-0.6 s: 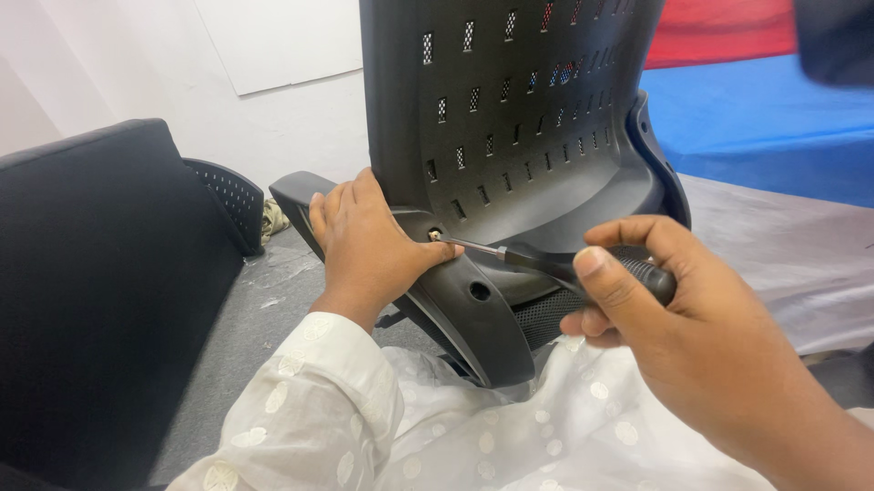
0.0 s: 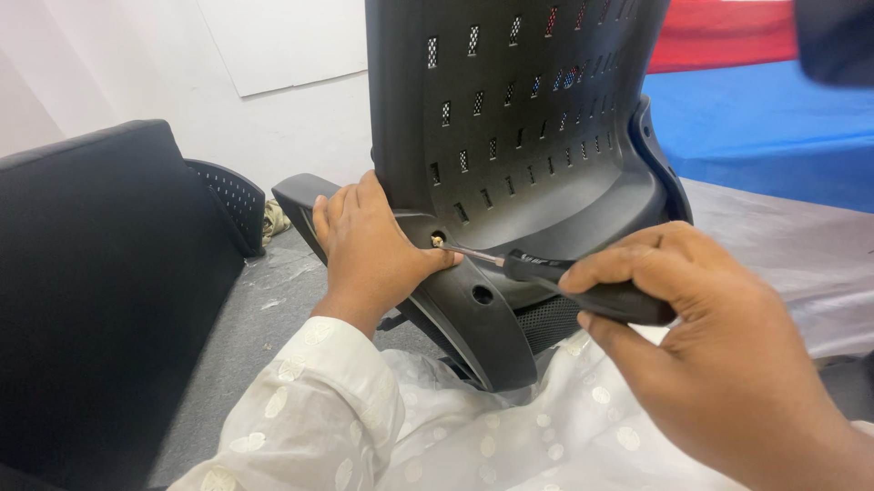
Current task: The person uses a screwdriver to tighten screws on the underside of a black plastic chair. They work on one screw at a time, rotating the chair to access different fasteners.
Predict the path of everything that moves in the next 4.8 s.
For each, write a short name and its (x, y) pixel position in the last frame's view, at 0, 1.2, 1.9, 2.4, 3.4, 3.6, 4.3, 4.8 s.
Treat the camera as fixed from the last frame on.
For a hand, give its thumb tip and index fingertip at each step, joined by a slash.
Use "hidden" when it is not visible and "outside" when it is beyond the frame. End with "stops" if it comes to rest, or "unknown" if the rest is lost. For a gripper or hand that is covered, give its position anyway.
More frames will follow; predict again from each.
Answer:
black-handled screwdriver: (557, 274) (607, 292) (600, 308) (600, 310) (598, 312) (600, 308) (609, 326) (608, 325)
left hand: (461, 258)/(384, 177) (445, 235)/(435, 236) (438, 241)/(436, 241) (445, 245)/(437, 227) (438, 238)/(435, 234) (442, 232)/(434, 232) (450, 243)/(430, 246) (438, 240)/(435, 236)
right hand: (592, 328)/(576, 291) (663, 304)/(659, 282) (654, 324)/(649, 304) (651, 322)/(646, 304) (651, 324)/(646, 308) (663, 311)/(652, 314) (672, 313)/(665, 345) (670, 311)/(661, 339)

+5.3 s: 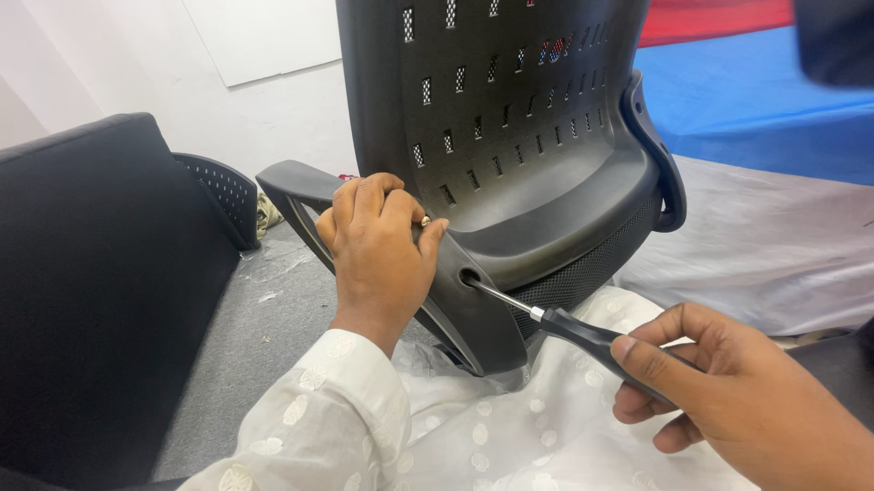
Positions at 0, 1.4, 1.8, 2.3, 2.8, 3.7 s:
black-handled screwdriver: (580, 336) (571, 348) (570, 349) (575, 337) (566, 338) (557, 321)
left hand: (447, 229)/(423, 218) (442, 236)/(429, 236) (438, 228)/(432, 214) (355, 254)/(356, 251) (441, 247)/(448, 265) (453, 251)/(443, 246)
right hand: (624, 346)/(638, 362) (620, 350)/(621, 377) (616, 349)/(618, 376) (633, 342)/(627, 361) (606, 341)/(601, 363) (584, 347)/(574, 340)

